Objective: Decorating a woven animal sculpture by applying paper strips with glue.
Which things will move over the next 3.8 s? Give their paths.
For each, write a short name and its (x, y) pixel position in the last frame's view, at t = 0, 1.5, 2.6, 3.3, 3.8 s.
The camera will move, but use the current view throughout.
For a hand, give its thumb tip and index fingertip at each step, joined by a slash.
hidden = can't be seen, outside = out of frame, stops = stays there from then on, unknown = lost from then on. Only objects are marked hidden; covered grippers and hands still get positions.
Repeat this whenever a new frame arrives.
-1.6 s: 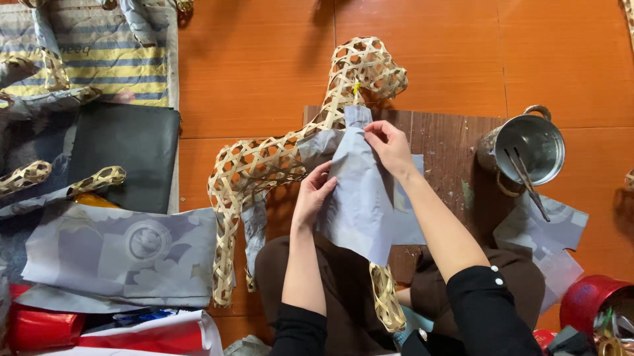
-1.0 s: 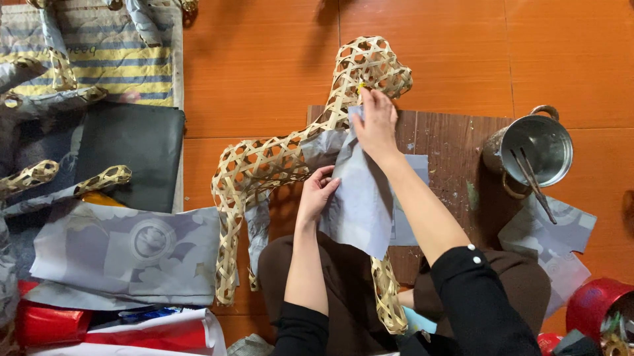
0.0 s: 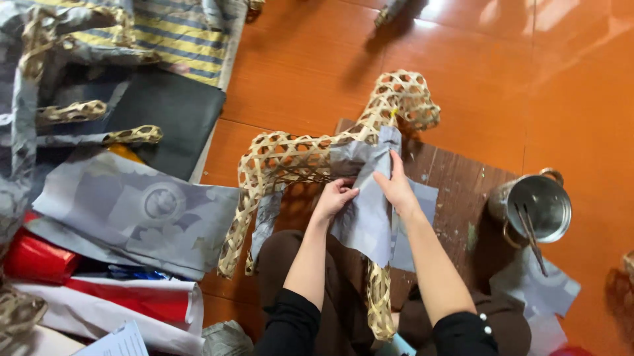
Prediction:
woven bamboo animal sculpture: (322, 158) (307, 138) (313, 139) (322, 136) (324, 134)
grey paper sheet: (369, 203) (369, 186) (371, 169) (378, 153) (381, 149)
left hand: (358, 190)/(357, 181) (380, 163)/(369, 143) (353, 207)/(373, 213) (398, 192)/(376, 166) (401, 168)/(396, 161)
right hand: (375, 173)/(391, 149) (381, 224)/(346, 224) (349, 208)/(355, 202) (390, 266)/(377, 247) (398, 269)/(389, 244)

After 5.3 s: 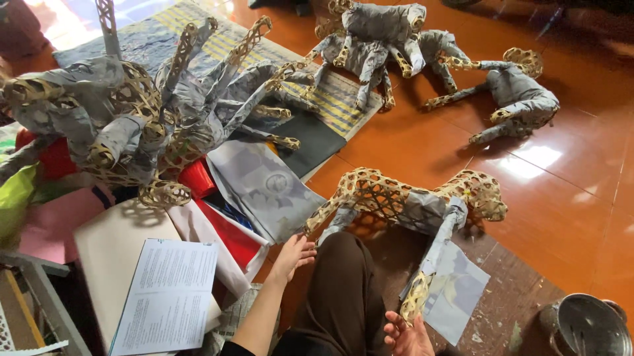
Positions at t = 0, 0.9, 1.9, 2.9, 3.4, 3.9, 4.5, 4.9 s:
woven bamboo animal sculpture: (401, 201) (450, 188) (479, 177) stops
grey paper sheet: (441, 240) (509, 228) (538, 215) stops
grey patterned paper sheet: (456, 292) (456, 292) (455, 273) (453, 272) (450, 279) (444, 279) (442, 281) (439, 272)
wooden glue tongs: (583, 341) (583, 341) (583, 341) (583, 341) (583, 341) (583, 341) (579, 321) (590, 298)
left hand: (305, 237)/(309, 235) (375, 215)/(377, 196) (419, 291)/(421, 287) (415, 291)/(416, 284) (426, 279)/(429, 288) (418, 291)/(413, 285) (408, 289)/(407, 280) (407, 283)/(409, 276)
right hand: (421, 314)/(398, 307) (534, 300)/(500, 282) (434, 293)/(441, 288) (436, 295)/(439, 296) (430, 304)/(432, 304) (582, 348)/(594, 344) (581, 354)/(582, 350) (548, 338)/(545, 330)

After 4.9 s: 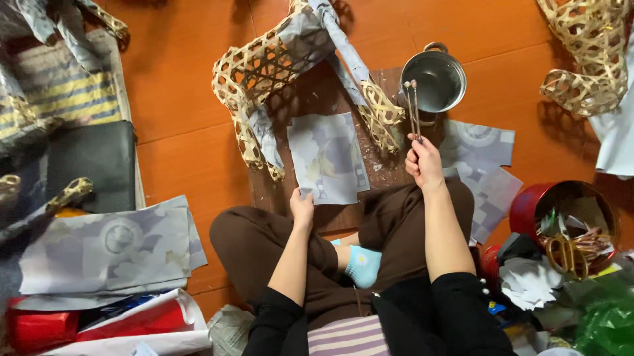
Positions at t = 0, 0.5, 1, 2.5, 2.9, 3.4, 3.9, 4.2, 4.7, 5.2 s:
grey patterned paper sheet: (324, 158) (319, 159) (324, 162) (310, 162) (317, 162) (318, 159) (315, 156) (320, 162) (313, 162) (315, 163)
wooden glue tongs: (413, 111) (410, 107) (391, 157) (324, 162) (318, 181) (308, 137) (327, 137) (347, 204) (344, 162) (341, 143)
right hand: (414, 141)/(409, 137) (408, 137)/(403, 134) (390, 185)/(381, 180) (345, 187)/(341, 165) (345, 215)/(328, 187) (319, 171)/(316, 152) (340, 167)/(334, 150) (368, 232)/(365, 215) (360, 199)/(354, 184) (343, 175)/(345, 178)

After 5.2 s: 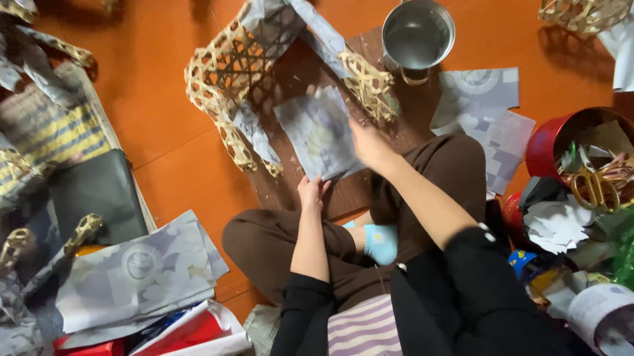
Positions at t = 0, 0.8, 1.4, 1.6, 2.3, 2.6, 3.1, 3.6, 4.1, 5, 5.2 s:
woven bamboo animal sculpture: (246, 51) (246, 51) (246, 51) (246, 51) (275, 83) (277, 83) (277, 75) (279, 76) (283, 70) (291, 75) (283, 72)
grey patterned paper sheet: (322, 133) (324, 136) (312, 141) (308, 157) (341, 199) (305, 184) (298, 179) (298, 181) (296, 170) (292, 153) (295, 154)
wooden glue tongs: (345, 107) (369, 95) (437, 56) stops
left hand: (318, 175)/(317, 169) (319, 176)/(319, 173) (322, 173)/(325, 175) (273, 170)/(282, 168) (316, 184)/(320, 176) (256, 186)/(276, 177) (272, 136)/(259, 121) (259, 138)/(240, 126) (283, 152)/(252, 146) (307, 147)/(290, 138) (301, 148)/(300, 138)
right hand: (353, 140)/(356, 142) (381, 117)/(384, 127) (333, 185)/(317, 171) (339, 147)/(329, 143) (338, 156)/(326, 157) (271, 131)/(282, 131) (264, 122)/(273, 118) (277, 142)/(288, 126) (279, 135)/(286, 129) (327, 200)/(325, 173) (328, 170)/(328, 160)

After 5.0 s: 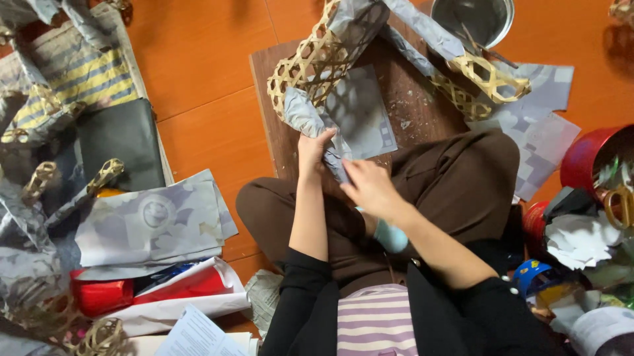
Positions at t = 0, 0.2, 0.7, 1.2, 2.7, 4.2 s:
woven bamboo animal sculpture: (325, 51) (318, 47) (310, 51) (320, 56) outside outside
grey patterned paper sheet: (317, 133) (319, 135) (320, 138) (307, 123) (209, 14) (209, 14)
long grey patterned paper sheet: (147, 222) (147, 222) (147, 222) (147, 222) (147, 222) (136, 234)
left hand: (332, 129)/(314, 118) (326, 129)/(325, 120) (325, 133)/(322, 121) (311, 140)/(335, 132) (247, 164)/(239, 152) (203, 215)/(196, 231)
right hand: (346, 186)/(347, 159) (351, 156)/(351, 145) (352, 133)/(351, 128) (326, 162)/(324, 149) (401, 52)/(428, 23) (427, 101)/(419, 100)

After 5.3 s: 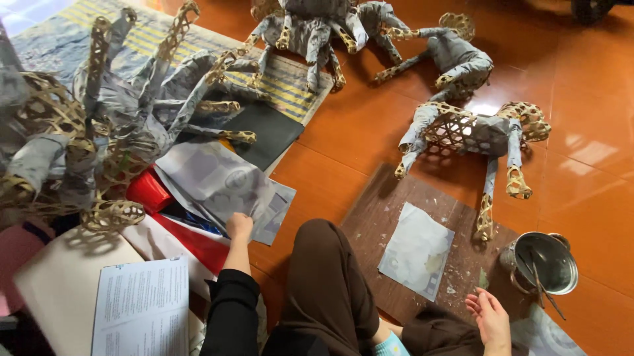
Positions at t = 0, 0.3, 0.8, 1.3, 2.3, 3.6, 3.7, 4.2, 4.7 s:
wooden glue tongs: (543, 287) (543, 287) (543, 287) (543, 287) (543, 287) (543, 287) (543, 287) (528, 277) (507, 275)
long grey patterned paper sheet: (216, 180) (208, 181) (322, 214) (393, 251) (404, 247) (400, 256) (408, 254) (408, 256) (403, 252)
left hand: (249, 215)/(248, 216) (246, 207)/(241, 211) (383, 235)/(384, 234) (373, 247)/(376, 243) (337, 218)/(335, 218) (339, 227)/(333, 219) (340, 228)/(336, 224) (334, 226)/(330, 218) (335, 223)/(334, 219)
right hand: (483, 291)/(476, 287) (485, 293)/(478, 288) (424, 290)/(416, 276) (446, 291)/(450, 279) (444, 291)/(469, 288) (468, 269)/(481, 260) (499, 268)/(513, 263) (531, 301)/(539, 301) (514, 301)/(502, 296)

